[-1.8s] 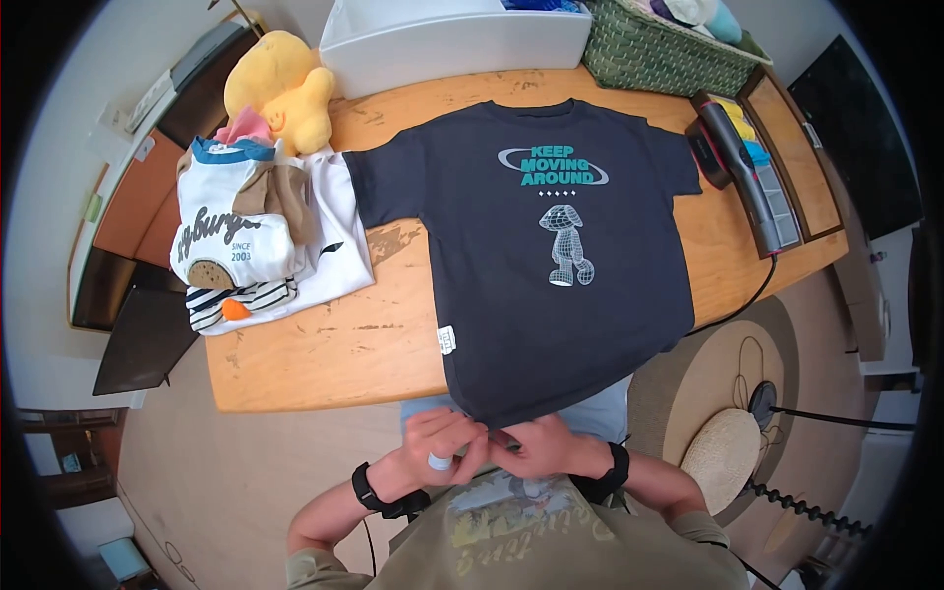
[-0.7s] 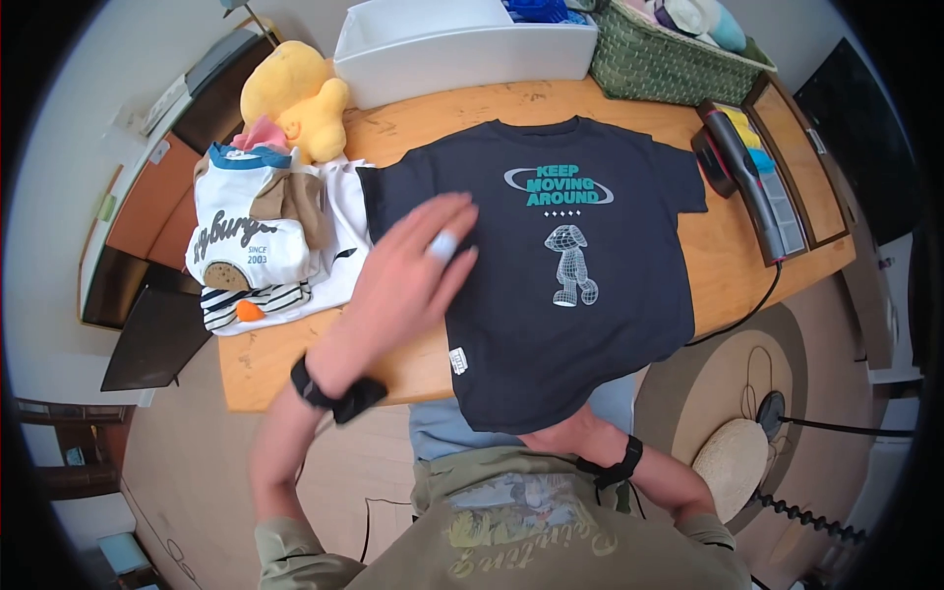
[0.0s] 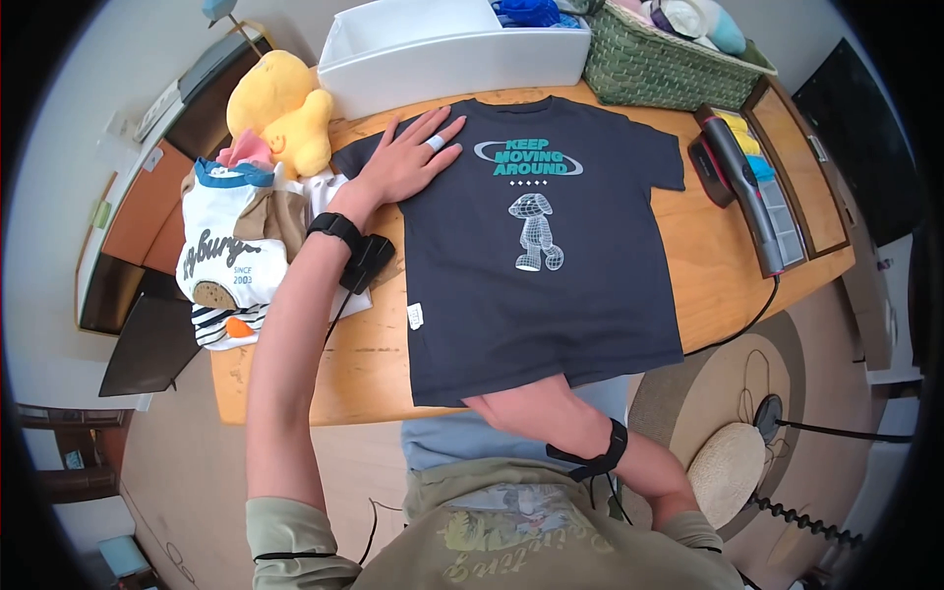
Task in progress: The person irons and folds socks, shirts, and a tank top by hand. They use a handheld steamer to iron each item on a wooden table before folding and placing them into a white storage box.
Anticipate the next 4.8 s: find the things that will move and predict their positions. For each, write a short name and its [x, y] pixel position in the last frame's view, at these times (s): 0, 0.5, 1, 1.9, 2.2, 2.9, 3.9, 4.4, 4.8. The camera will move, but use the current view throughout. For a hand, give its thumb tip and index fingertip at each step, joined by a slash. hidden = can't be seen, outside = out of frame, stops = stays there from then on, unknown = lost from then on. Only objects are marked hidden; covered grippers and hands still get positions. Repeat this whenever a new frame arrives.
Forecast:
left hand: [454, 152]/[461, 120] [455, 153]/[461, 122] [457, 162]/[462, 129] [454, 209]/[464, 165] [451, 210]/[463, 169] [450, 210]/[462, 168] [412, 394]/[412, 379] [404, 398]/[410, 381] [396, 400]/[405, 389]
right hand: [469, 389]/[459, 358] [455, 442]/[438, 398] [499, 444]/[492, 409] [652, 335]/[663, 337] [650, 340]/[663, 342] [669, 335]/[669, 338] stops

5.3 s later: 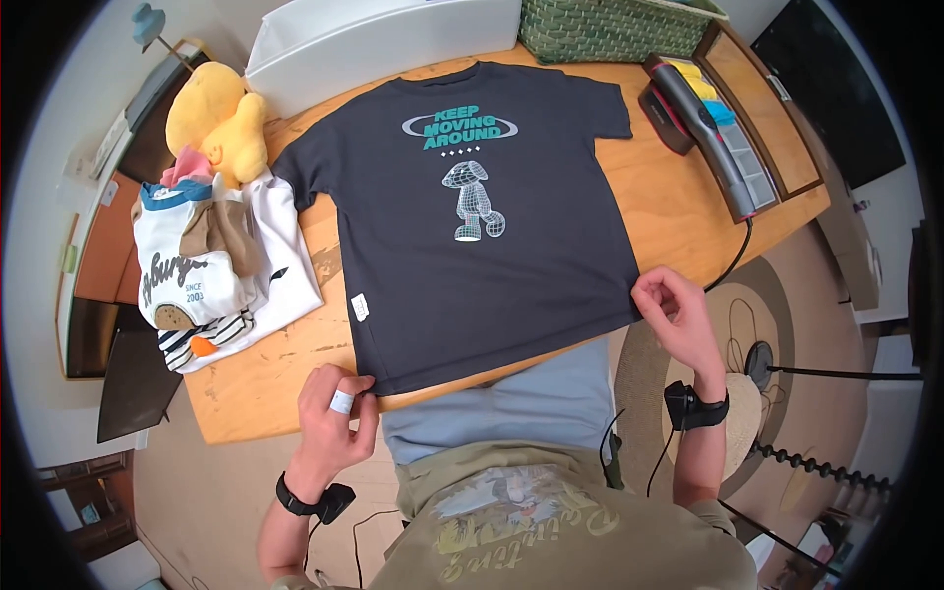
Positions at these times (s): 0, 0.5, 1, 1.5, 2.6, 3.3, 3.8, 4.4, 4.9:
left hand: [365, 395]/[364, 391] [370, 389]/[361, 390] [357, 389]/[356, 386] [363, 389]/[357, 379] [369, 407]/[377, 380] [366, 398]/[374, 383] [413, 384]/[419, 369] [622, 344]/[635, 346] [616, 357]/[624, 374]
right hand: [633, 300]/[639, 294] [629, 326]/[638, 304] [650, 305]/[657, 300] [651, 307]/[653, 296] [662, 310]/[656, 303] [601, 163]/[613, 170] [602, 151]/[614, 164] stops

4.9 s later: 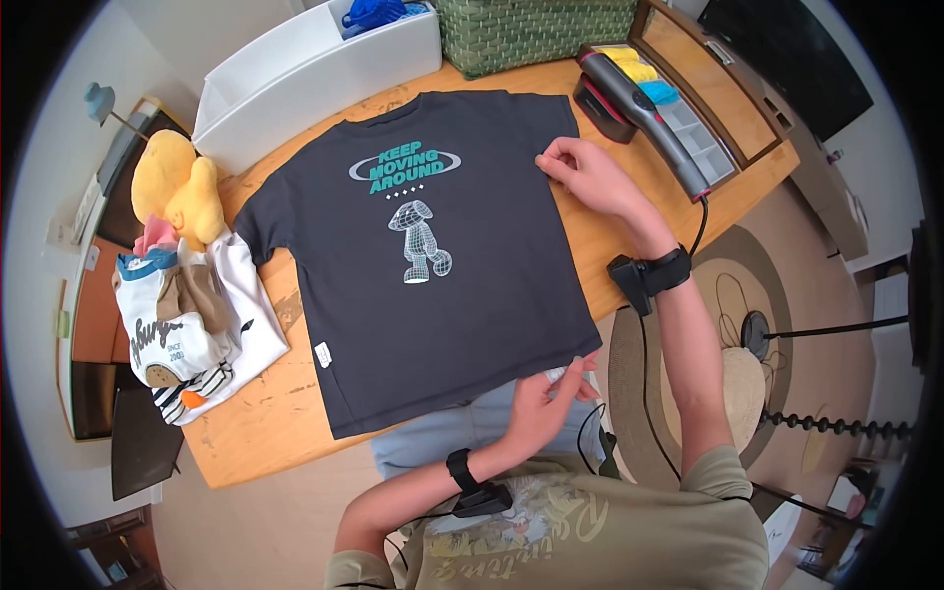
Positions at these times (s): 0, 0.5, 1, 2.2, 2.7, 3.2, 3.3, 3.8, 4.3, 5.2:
left hand: [577, 362]/[592, 377] [566, 376]/[545, 400] [577, 370]/[554, 397] [549, 394]/[590, 346] [527, 385]/[553, 353] [517, 386]/[529, 366] [513, 391]/[525, 371] [507, 395]/[521, 372] [504, 390]/[514, 375] [485, 402]/[501, 381]
right hand: [538, 161]/[549, 171] [538, 162]/[547, 171] [541, 167]/[555, 172] [554, 258]/[563, 252] [556, 267]/[559, 270] [563, 275]/[574, 276] [563, 279]/[574, 273] [547, 374]/[557, 341] [555, 365]/[559, 354] [587, 366]/[602, 368]

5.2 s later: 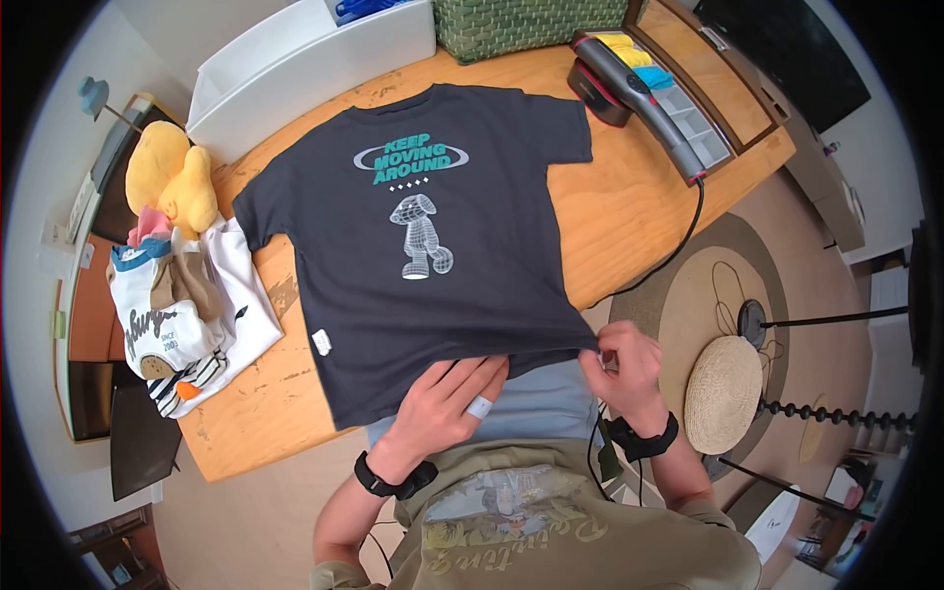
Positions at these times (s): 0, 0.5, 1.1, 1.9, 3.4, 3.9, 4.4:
dark gray printed T-shirt: [419, 239] [433, 245] [448, 257] [403, 222] [390, 235] [395, 239] [394, 244]
left hand: [482, 385]/[498, 363] [490, 363]/[512, 342] [392, 267]/[392, 207] [336, 246]/[325, 186] [331, 391]/[312, 404] [307, 404]/[298, 412] [334, 416]/[317, 419]
right hand: [585, 348]/[601, 349] [591, 346]/[600, 339] [626, 346]/[637, 350] [593, 306]/[594, 292] [581, 282]/[598, 282] [583, 285]/[601, 285] [565, 330]/[575, 310]

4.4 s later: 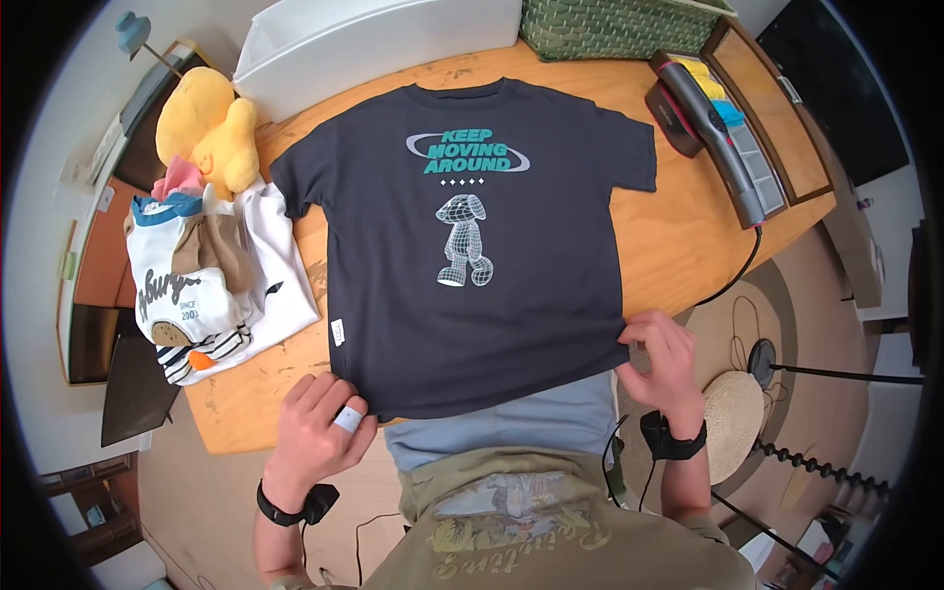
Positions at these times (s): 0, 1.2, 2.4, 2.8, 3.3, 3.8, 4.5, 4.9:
dark gray printed T-shirt: [463, 243] [470, 246] [477, 210] stops
gray and pink handheld steamer: [704, 124] [704, 124] [704, 124] [704, 120] [687, 112] [585, 177] [607, 317] [613, 303]
left hand: [366, 413]/[351, 416] [346, 344]/[330, 350] [439, 343]/[458, 284] [472, 345]/[497, 282] [542, 397]/[582, 338] [461, 200]/[483, 179] unknown
right hand: [614, 355]/[630, 339] [623, 275]/[640, 277] [636, 111]/[649, 71] [674, 110]/[710, 93] [655, 113]/[677, 75] [566, 204]/[562, 136] [609, 352]/[591, 287] [601, 344]/[595, 258]

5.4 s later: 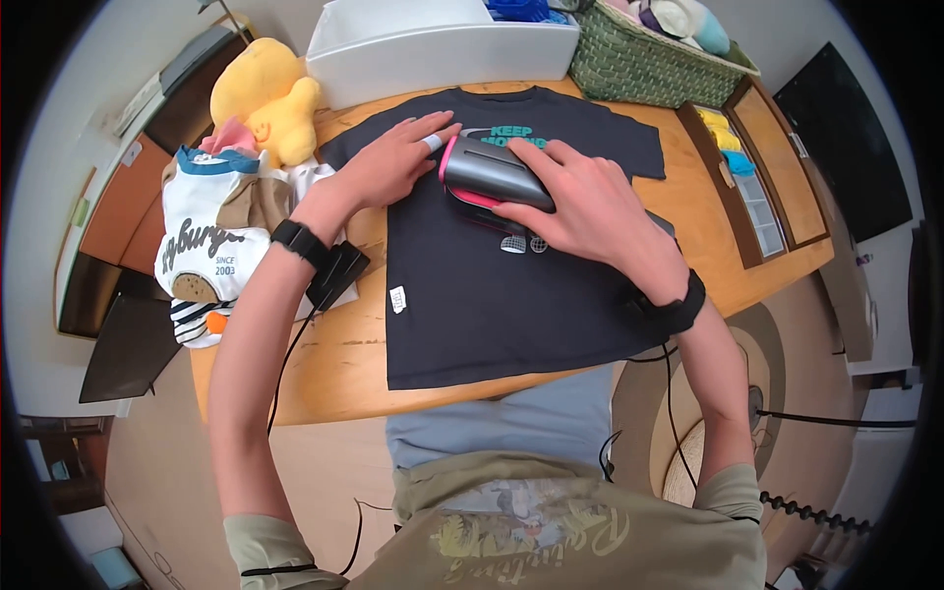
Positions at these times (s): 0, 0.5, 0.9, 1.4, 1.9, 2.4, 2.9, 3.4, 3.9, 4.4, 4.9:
gray and pink handheld steamer: [531, 187] [470, 222] [490, 327] [495, 299] [540, 244] [565, 337] [619, 185] [619, 193] [604, 300] [607, 272] [564, 225]
left hand: [424, 159]/[460, 127] [459, 155]/[472, 122] [458, 152]/[475, 122] [455, 200]/[475, 158] [447, 230]/[467, 190] [445, 229]/[469, 189] [488, 305]/[511, 249] [515, 169]/[534, 138] [521, 166]/[540, 140] unknown
right hand: [505, 212]/[516, 150] [459, 258]/[453, 191] [478, 363]/[458, 291] [488, 339]/[478, 251] [533, 275]/[527, 203] [559, 374]/[536, 301] [599, 213]/[614, 151] [599, 217]/[606, 160] [596, 334]/[581, 265] [596, 308]/[591, 224] [550, 259]/[547, 193]

